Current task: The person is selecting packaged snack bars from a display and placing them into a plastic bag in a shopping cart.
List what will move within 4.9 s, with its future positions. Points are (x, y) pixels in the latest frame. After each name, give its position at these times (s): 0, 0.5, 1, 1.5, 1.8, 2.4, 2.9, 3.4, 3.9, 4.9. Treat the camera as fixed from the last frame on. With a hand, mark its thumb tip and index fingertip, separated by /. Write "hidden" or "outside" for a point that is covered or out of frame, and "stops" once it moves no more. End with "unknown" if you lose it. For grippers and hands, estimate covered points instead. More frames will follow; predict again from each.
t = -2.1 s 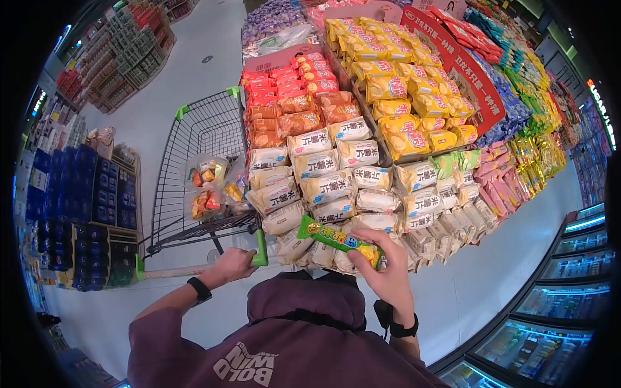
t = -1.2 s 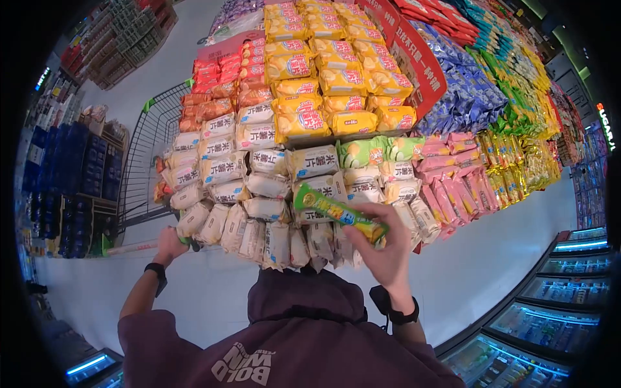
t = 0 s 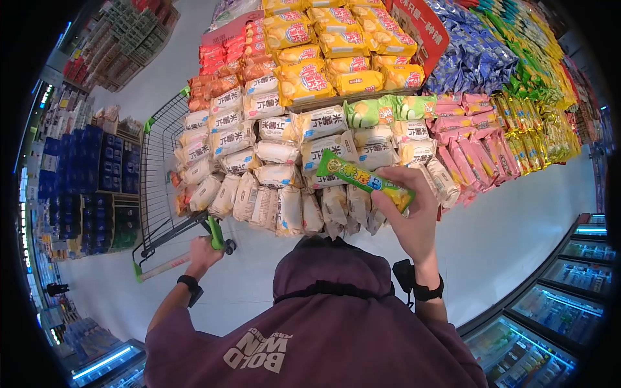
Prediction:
green snack bar: (365, 179) (310, 206) (310, 233) (425, 219) (465, 205) (485, 210) (458, 192) (441, 188) (464, 178) (535, 145)
shopping cart with green trim: (170, 189) (176, 214) (187, 230) (203, 236) (225, 258) stops
left hand: (221, 244)/(214, 245) (235, 267)/(228, 266) (251, 285)/(243, 284) (257, 291)/(247, 290) (369, 249)/(352, 263) (477, 224)/(480, 203) (451, 203)/(447, 186) (435, 198)/(422, 183) (457, 189)/(448, 175) (528, 157)/(525, 146)
right hand: (376, 196)/(386, 170) (324, 218)/(334, 194) (323, 243)/(332, 220) (428, 231)/(435, 206) (468, 216)/(471, 192) (490, 212)/(494, 195) (467, 199)/(474, 180) (453, 193)/(452, 175) (474, 186)/(472, 167) (542, 163)/(536, 146)

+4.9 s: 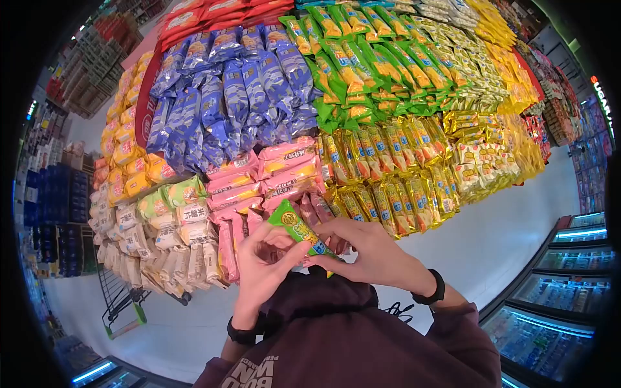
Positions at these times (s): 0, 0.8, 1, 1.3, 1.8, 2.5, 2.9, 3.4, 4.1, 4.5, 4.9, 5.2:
green snack bar: (303, 233) (336, 64) (324, 66) (323, 60) (326, 63) (328, 65) (304, 56) hidden hidden hidden hidden hidden
shopping cart with green trim: (120, 299) (120, 299) (120, 299) (120, 299) (120, 299) (120, 299) (120, 299) (120, 299) (105, 288) (101, 272) (117, 263) (117, 263)
left hand: (303, 247)/(294, 232) (308, 161)/(305, 137) (323, 104)/(324, 78) (336, 93)/(337, 78) (328, 91)/(327, 85) (327, 96)/(325, 87) (272, 198)/(290, 169) (149, 337)/(144, 329) (136, 327)/(131, 323) (122, 312)/(122, 310) (111, 272)/(112, 273) (116, 262)/(118, 262)
right hand: (318, 263)/(314, 231) (336, 58)/(334, 39) (319, 59)/(324, 49) (318, 31)/(315, 29) (303, 38)/(303, 36) (311, 51)/(316, 45) (309, 34)/(307, 31) (149, 316)/(143, 315) (143, 329)/(138, 323) (114, 303)/(112, 296) (107, 270)/(110, 270) (113, 251)/(116, 252)

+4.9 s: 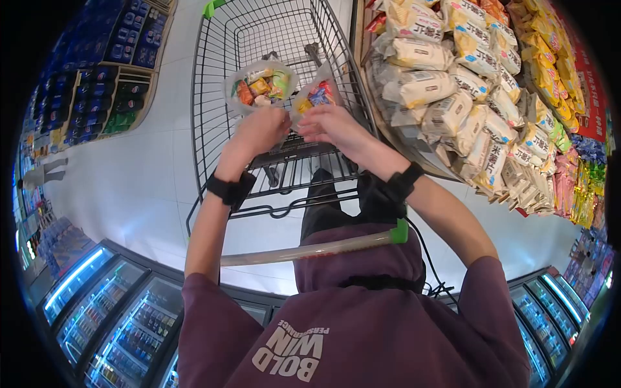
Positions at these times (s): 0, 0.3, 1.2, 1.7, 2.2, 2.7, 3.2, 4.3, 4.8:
yellow snack packet: hidden (253, 83) (267, 85) (268, 88) (249, 81) (375, 181) (501, 272) (521, 245) (523, 227)
left hand: (286, 124)/(280, 125) (267, 106)/(264, 106) (260, 88)/(264, 85) (255, 86)/(261, 80) (233, 86)/(227, 91) (306, 193)/(301, 191) (464, 263)/(469, 223) (470, 215)/(464, 220) (471, 191)/(469, 194)
right hand: (305, 118)/(301, 119) (280, 84)/(279, 87) (273, 108)/(287, 115) (279, 110)/(288, 114) (260, 124)/(275, 92) (382, 179)/(364, 140) (501, 260)/(499, 218) (533, 214)/(527, 214) (532, 212)/(529, 197)

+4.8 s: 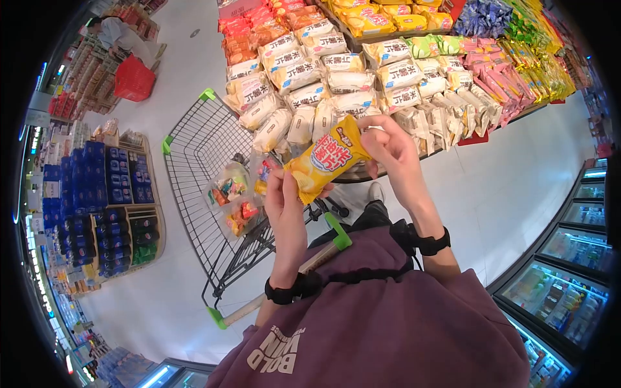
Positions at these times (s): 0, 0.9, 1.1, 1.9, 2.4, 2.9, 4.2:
yellow snack packet: (327, 160) (322, 163) (319, 165) (316, 176) (320, 195) (364, 183) (469, 102)
left hand: (287, 173)/(300, 175) (285, 182)/(304, 183) (280, 186)/(296, 186) (324, 197)/(303, 168) (313, 202)/(309, 182) (362, 202)/(358, 168) (469, 100)/(454, 94)
right hand: (363, 138)/(357, 130) (360, 143)/(367, 163) (359, 150)/(369, 170) (358, 166)/(358, 162) (336, 210)/(332, 179) (377, 200)/(379, 168) (480, 86)/(469, 74)

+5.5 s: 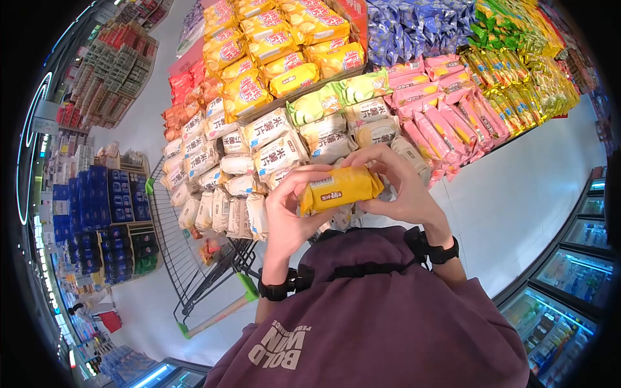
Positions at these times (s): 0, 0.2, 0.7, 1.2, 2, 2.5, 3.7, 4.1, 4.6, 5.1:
yellow snack packet: (341, 189) (332, 189) (334, 183) (349, 178) (350, 183) (340, 194) (295, 209) (219, 113) (213, 65) (222, 66)
left hand: (339, 208)/(329, 175) (338, 208)/(322, 171) (328, 197)/(311, 159) (345, 203)/(325, 168) (346, 208)/(325, 174) (336, 212)/(330, 192) (287, 226)/(275, 196) (216, 133)/(202, 105) (208, 78)/(203, 63) (205, 73)/(200, 70)
right hand: (361, 202)/(356, 167) (353, 197)/(351, 155) (353, 199)/(352, 155) (363, 169)/(370, 171) (362, 180)/(367, 170) (357, 207)/(352, 175) (315, 222)/(283, 190) (239, 120)/(217, 95) (227, 70)/(214, 50) (223, 57)/(227, 45)

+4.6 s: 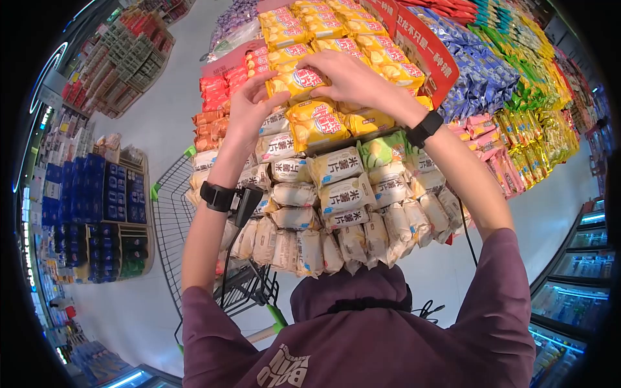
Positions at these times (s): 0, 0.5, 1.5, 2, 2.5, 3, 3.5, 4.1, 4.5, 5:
yellow snack packet: (297, 82) (300, 85) (304, 89) (302, 92) (301, 91) (309, 88) stops
left hand: (290, 96)/(279, 75) (280, 87)/(265, 81) (280, 69)/(280, 81) (272, 69)/(278, 77) (269, 71)/(264, 75) (318, 97)/(278, 63) (284, 72)/(263, 76) (271, 67)/(260, 64) (288, 65)/(274, 55) (317, 102)/(307, 74)
right hand: (311, 93)/(304, 66) (310, 77)/(313, 64) (301, 75)/(305, 65) (298, 75)/(305, 64) (296, 74)/(298, 66) (315, 67)/(307, 55) (302, 68)/(309, 55) (296, 51)/(303, 45) (296, 66)/(297, 59) (363, 85)/(352, 64)

